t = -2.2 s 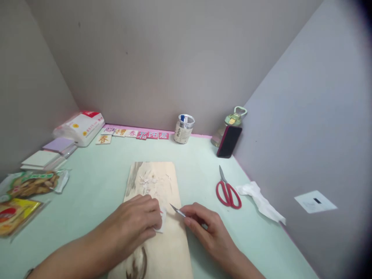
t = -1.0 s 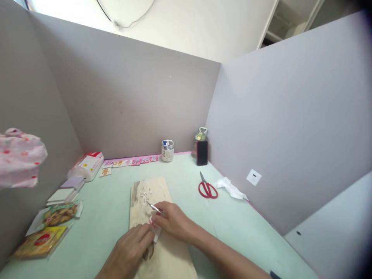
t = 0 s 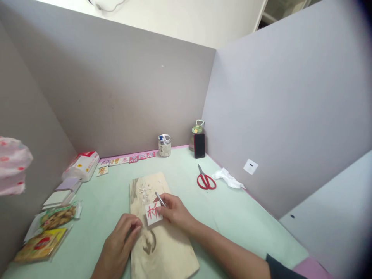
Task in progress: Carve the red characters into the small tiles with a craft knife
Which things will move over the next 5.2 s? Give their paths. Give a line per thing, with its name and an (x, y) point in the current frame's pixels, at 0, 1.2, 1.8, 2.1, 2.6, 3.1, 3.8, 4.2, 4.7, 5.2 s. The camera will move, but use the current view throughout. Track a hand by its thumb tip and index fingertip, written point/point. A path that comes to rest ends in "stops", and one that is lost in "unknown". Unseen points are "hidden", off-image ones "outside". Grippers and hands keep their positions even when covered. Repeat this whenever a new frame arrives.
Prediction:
left hand: (140, 227)/(140, 230) (145, 231)/(146, 238) (146, 228)/(147, 236) (146, 228)/(147, 235) (146, 230)/(147, 236) (146, 228)/(147, 235) (139, 226)/(141, 229) stops

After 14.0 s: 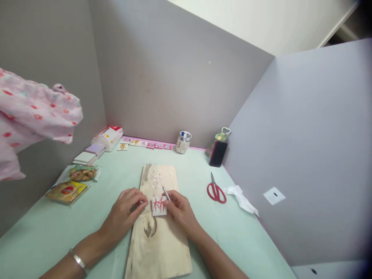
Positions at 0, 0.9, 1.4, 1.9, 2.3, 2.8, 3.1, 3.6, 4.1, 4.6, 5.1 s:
silver craft knife: (167, 195) (180, 210) (175, 215) (174, 215) (174, 216) (175, 214) (175, 215) (172, 213) (175, 216) (175, 210) (178, 206)
left hand: (147, 203)/(147, 205) (152, 197)/(148, 202) (156, 213)/(160, 194) (156, 215)/(159, 197) (158, 218)/(163, 199) (158, 216)/(161, 200) (159, 216)/(161, 200) (160, 216)/(161, 200) (159, 217)/(159, 201) (160, 218)/(159, 203) (155, 217)/(160, 198)
right hand: (163, 200)/(161, 201) (187, 215)/(177, 209) (182, 220)/(174, 218) (182, 217)/(174, 219) (182, 219)/(173, 221) (183, 218)/(175, 219) (182, 217)/(174, 218) (182, 222)/(174, 224) (183, 224)/(173, 210) (188, 221)/(177, 207) (186, 211)/(177, 205)

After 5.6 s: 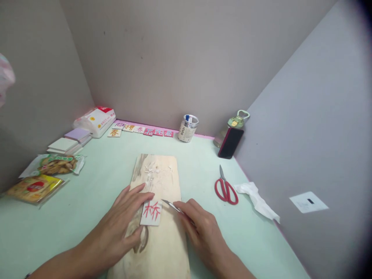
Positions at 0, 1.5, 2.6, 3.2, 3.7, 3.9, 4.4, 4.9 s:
silver craft knife: (176, 208) (175, 213) (166, 222) (168, 223) (165, 219) stops
left hand: (139, 221)/(151, 197) (143, 219)/(152, 199) (147, 217)/(149, 202) stops
right hand: (184, 214)/(173, 208) (184, 219)/(171, 213) (177, 233)/(166, 228) (178, 234)/(169, 233) (175, 236)/(165, 218) (176, 234)/(166, 217) (176, 233)/(166, 219) (177, 232)/(168, 224)

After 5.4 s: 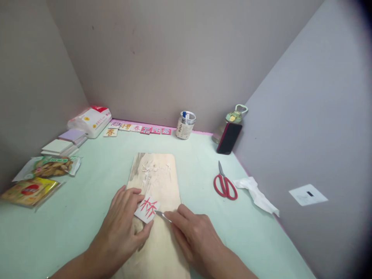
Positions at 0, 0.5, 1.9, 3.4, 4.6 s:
silver craft knife: (166, 218) (167, 217) (166, 213) (168, 219) (176, 213)
left hand: (147, 215)/(146, 202) (146, 215)/(146, 202) (145, 216)/(158, 214) (143, 214)/(144, 200) (143, 214)/(147, 199)
right hand: (176, 225)/(166, 223) (177, 226)/(166, 222) (179, 222)/(170, 220) (185, 217)/(172, 221) (183, 214)/(177, 216)

